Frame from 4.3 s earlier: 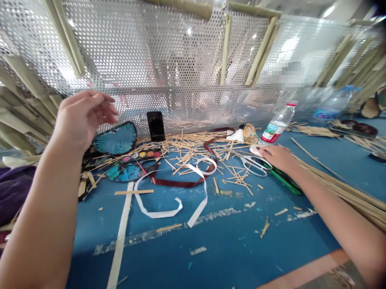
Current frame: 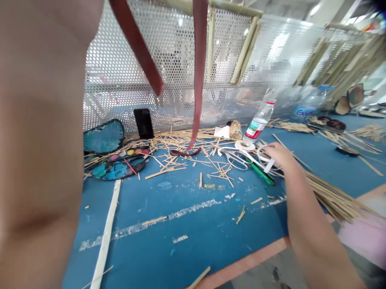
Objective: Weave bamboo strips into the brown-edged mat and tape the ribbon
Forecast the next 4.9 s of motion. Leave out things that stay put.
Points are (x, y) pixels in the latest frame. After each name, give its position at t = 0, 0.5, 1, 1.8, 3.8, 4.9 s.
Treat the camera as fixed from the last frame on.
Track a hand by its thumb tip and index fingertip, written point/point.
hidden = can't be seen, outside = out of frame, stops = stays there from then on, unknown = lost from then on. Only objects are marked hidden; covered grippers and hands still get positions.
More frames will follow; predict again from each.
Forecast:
dark brown ribbon: hidden (163, 201) (152, 205) stops
curled white tape backing strip: hidden (278, 145) (241, 149) (232, 158) (235, 160) (235, 160)
thin white tape roll: (245, 145) (245, 145) (245, 145) (185, 160) (163, 161) (157, 161)
brown-edged woven bamboo mat: hidden hidden hidden hidden (293, 146) (310, 141)

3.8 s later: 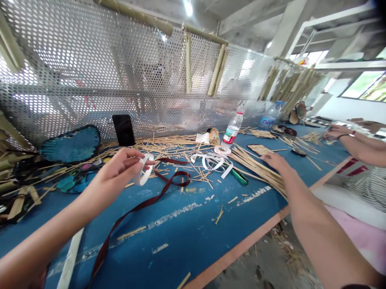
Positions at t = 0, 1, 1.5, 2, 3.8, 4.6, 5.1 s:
thin white tape roll: (144, 169) (137, 169) (137, 168) (139, 172) (154, 215) (132, 192) (119, 178)
brown-edged woven bamboo mat: (261, 150) (272, 146) (271, 135) (275, 135) hidden (52, 179) (25, 110)
left hand: (144, 162)/(144, 159) (131, 162)/(134, 152) (128, 163)/(132, 151) (130, 168)/(135, 157) (153, 190)/(149, 205) (87, 150)/(94, 147) (105, 146)/(116, 150)
right hand: (261, 155)/(263, 154) (268, 148)/(272, 143) (289, 117)/(288, 117) (289, 119)/(288, 119) unknown

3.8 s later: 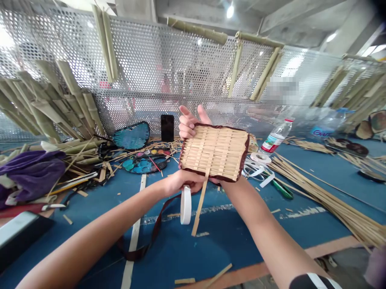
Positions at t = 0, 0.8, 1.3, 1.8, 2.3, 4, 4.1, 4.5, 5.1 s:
thin white tape roll: (186, 205) (169, 179) (161, 166) (153, 159) (155, 153) (189, 235) (190, 214) (175, 146) (191, 144)
brown-edged woven bamboo mat: hidden (154, 155) (165, 108) (203, 110) stops
left hand: (208, 179)/(202, 191) (159, 139)/(162, 137) (168, 137)/(173, 142) (160, 133)/(165, 136) (157, 132)/(160, 136) (225, 205)/(234, 210) (213, 182)/(219, 188) (167, 140)/(167, 132) (179, 148)/(183, 145)

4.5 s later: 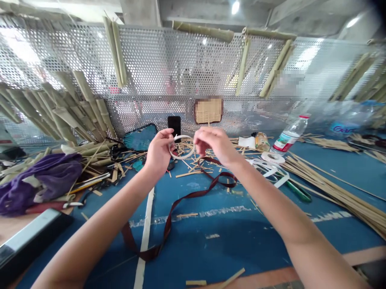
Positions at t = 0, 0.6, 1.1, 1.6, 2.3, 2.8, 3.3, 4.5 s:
dark brown ribbon: (183, 197) (183, 197) (183, 197) (183, 197) (187, 146) (225, 124) (216, 160) (203, 169)
thin white tape roll: (183, 147) (198, 144) (191, 144) (216, 125) (196, 132) hidden hidden (195, 157)
left hand: (175, 141)/(174, 133) (186, 149)/(190, 146) (185, 141)/(182, 144) (193, 195)/(183, 187) (183, 154)/(182, 154) (183, 156)/(182, 156) (180, 148)/(182, 150) (181, 140)/(182, 143)
right hand: (194, 135)/(193, 143) (187, 153)/(189, 156) (188, 144)/(191, 146) (212, 128)/(214, 127) (194, 143)/(196, 133) unknown

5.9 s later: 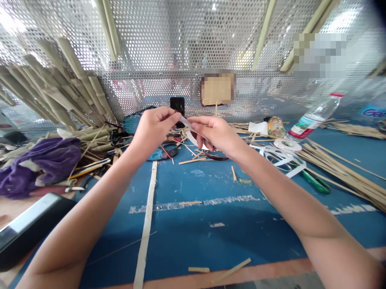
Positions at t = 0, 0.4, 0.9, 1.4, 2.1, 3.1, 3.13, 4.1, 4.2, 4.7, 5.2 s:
dark brown ribbon: (202, 152) (193, 140) (197, 143) (193, 139) (194, 137) (187, 138) (187, 138) (185, 131) (185, 132) (183, 135) (183, 135)
thin white tape roll: (199, 140) (202, 144) (195, 145) (194, 146) (193, 147) (191, 148) (191, 148) (194, 148) (193, 149) (194, 152) (196, 153)
left hand: (181, 116)/(181, 126) (175, 112)/(177, 120) (177, 113)/(181, 117) (185, 117)/(189, 124) (179, 114)/(187, 116) (178, 114)/(184, 116) (178, 114)/(184, 115) unknown
right hand: (190, 124)/(184, 122) (188, 128)/(188, 114) (185, 128)/(184, 122) (185, 126)/(186, 117) (184, 132)/(181, 136) (182, 136)/(177, 135) (182, 137)/(177, 134) (184, 130)/(185, 132) (186, 131)/(186, 134) (187, 142)/(185, 138) (185, 139)/(183, 137)

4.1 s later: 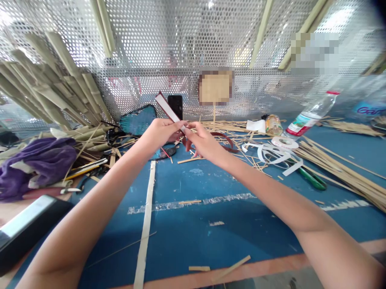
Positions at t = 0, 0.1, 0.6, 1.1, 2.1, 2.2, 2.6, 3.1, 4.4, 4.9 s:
right hand: (183, 129)/(184, 131) (185, 130)/(185, 133) (186, 141)/(184, 137) (183, 138)/(181, 137) (184, 130)/(188, 135) (184, 129)/(187, 135) (186, 131)/(184, 135) (187, 130)/(184, 130) (183, 136)/(178, 138) (182, 135)/(179, 137)

